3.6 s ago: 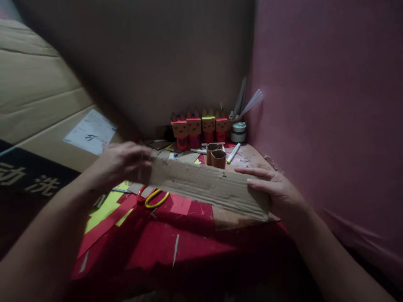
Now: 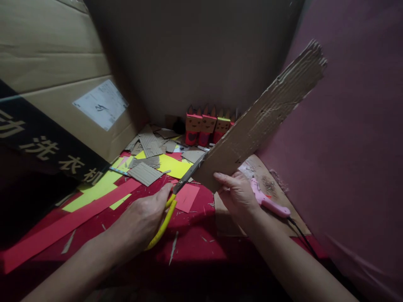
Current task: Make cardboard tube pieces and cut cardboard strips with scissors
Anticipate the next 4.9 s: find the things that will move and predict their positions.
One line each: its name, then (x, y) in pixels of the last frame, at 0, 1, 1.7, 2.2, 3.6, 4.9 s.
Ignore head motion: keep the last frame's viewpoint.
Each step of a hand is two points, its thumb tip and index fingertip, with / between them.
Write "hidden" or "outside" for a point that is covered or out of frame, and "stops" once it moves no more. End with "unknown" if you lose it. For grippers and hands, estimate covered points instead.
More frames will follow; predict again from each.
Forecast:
long brown cardboard strip: (258, 122) (226, 117) (198, 131) (199, 144) (192, 176) (180, 183)
red and yellow scissors: (173, 195) (146, 171) (137, 183) stops
left hand: (166, 208)/(176, 186) (147, 178)/(144, 175) (177, 195)/(193, 180) (176, 211)/(191, 197) (193, 181)/(193, 180) (183, 211)/(185, 206)
right hand: (216, 174)/(220, 152) (206, 177)/(209, 159) (202, 192)/(196, 172) (203, 171)/(203, 146) (202, 181)/(204, 183) (187, 206)/(184, 201)

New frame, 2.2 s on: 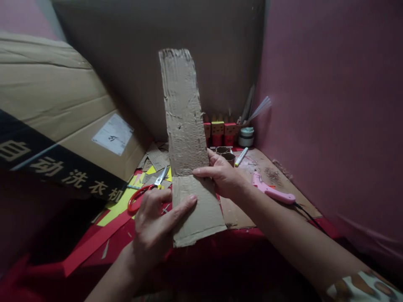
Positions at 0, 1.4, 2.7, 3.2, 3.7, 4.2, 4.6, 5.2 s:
long brown cardboard strip: (189, 151) (192, 179) (184, 187) (186, 185) (185, 187) (186, 185) stops
left hand: (181, 210)/(192, 197) (193, 183)/(195, 183) (190, 211)/(193, 207) (194, 205)/(194, 200) (189, 198)/(193, 199) (192, 202)/(194, 202) (191, 202)/(194, 202) (191, 207)/(193, 200)
right hand: (195, 173)/(192, 152) (201, 182)/(204, 183) (191, 205)/(189, 202) (193, 199)/(192, 194) (193, 204)/(191, 196) (195, 204)/(192, 201) (196, 199)/(194, 201) (193, 199)/(190, 204)

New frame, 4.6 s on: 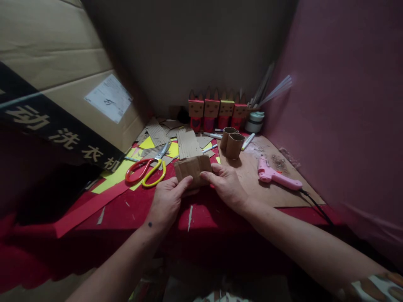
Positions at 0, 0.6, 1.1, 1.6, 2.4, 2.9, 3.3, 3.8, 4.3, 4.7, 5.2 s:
long brown cardboard strip: (191, 157) (193, 156) (191, 154) (186, 155) (179, 142) (176, 115) (176, 117) (184, 118) (182, 138) (187, 126) (175, 116)
left hand: (195, 176)/(197, 178) (195, 182)/(197, 177) (193, 186)/(191, 176) (190, 187)/(186, 176) (186, 187)/(189, 185) (188, 179)/(190, 173) (184, 178)/(190, 174) (183, 170)/(189, 171) (180, 188)/(184, 174) (178, 194)/(184, 179) (173, 193)/(177, 189)
right hand: (201, 174)/(199, 176) (199, 174)/(194, 179) (198, 177)/(192, 174) (207, 165)/(204, 154) (188, 181)/(181, 165) (192, 167)/(183, 164) (199, 187)/(182, 174) (199, 180)/(191, 181) (197, 181)/(192, 180) (204, 182)/(201, 186) (207, 189)/(209, 192)

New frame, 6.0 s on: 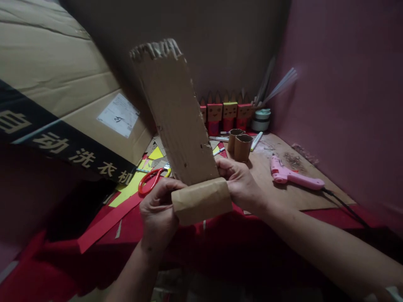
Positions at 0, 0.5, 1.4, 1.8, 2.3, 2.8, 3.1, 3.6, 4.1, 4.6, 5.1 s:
long brown cardboard strip: (183, 138) (194, 142) (198, 134) (196, 132) (197, 131) (206, 141) (209, 138) (207, 138) (205, 139) (200, 127) (207, 132)
left hand: (194, 195)/(186, 193) (204, 183)/(189, 172) (207, 173)/(202, 170) (220, 172)/(207, 142) (221, 170)/(212, 144) (183, 157)/(186, 153) (197, 173)/(194, 185) (212, 182)/(207, 189) (213, 180)/(212, 194) (190, 161)/(192, 164) (208, 171)/(194, 147)
right hand: (205, 190)/(206, 176) (203, 175)/(198, 170) (212, 177)/(201, 175) (212, 183)/(204, 182) (212, 185)/(211, 186) (209, 175)/(200, 172) (209, 171)/(199, 168) (207, 172)/(199, 171) (205, 175)/(196, 171) (216, 180)/(208, 175) (216, 172)/(204, 172)

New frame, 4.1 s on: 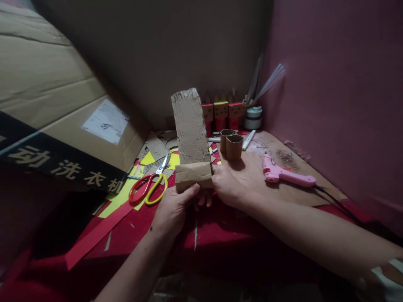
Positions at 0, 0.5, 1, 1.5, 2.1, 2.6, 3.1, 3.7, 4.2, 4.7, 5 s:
long brown cardboard strip: (191, 143) (186, 130) (194, 135) (189, 134) (183, 136) (186, 137) (187, 137) (181, 134) (184, 134) (192, 139) (187, 140)
left hand: (202, 184)/(202, 199) (176, 166)/(181, 169) (197, 176)/(181, 151) (196, 172)/(188, 161) (194, 179)/(183, 166) (192, 181)/(187, 172) (192, 176)/(192, 166) (190, 174)/(188, 167) (185, 171)/(194, 157) (200, 185)/(218, 176) (194, 182)/(210, 170)
right hand: (194, 180)/(186, 175) (206, 183)/(198, 179) (205, 176)/(193, 176) (209, 176)/(202, 173) (207, 176)/(205, 174) (205, 174)/(202, 174) (210, 174)/(198, 170) (211, 175)/(195, 167) (210, 172)/(201, 172) (212, 170)/(202, 165) (208, 173)/(198, 167)

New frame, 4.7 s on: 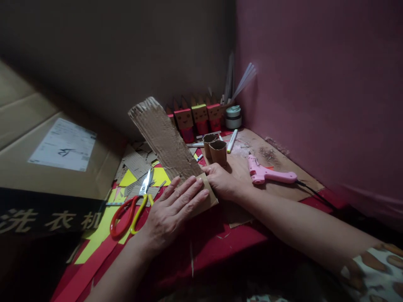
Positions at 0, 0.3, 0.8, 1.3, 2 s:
long brown cardboard strip: (171, 157) (166, 160) (169, 166) (164, 148) (162, 144)
left hand: (188, 206)/(206, 193) (181, 204)/(196, 190) (181, 196)/(178, 192) (180, 188)/(174, 177) (184, 194)/(184, 186)
right hand: (199, 186)/(188, 182) (195, 192)/(183, 186) (190, 195)/(183, 193) (192, 190)/(179, 183) (188, 194)/(181, 187)

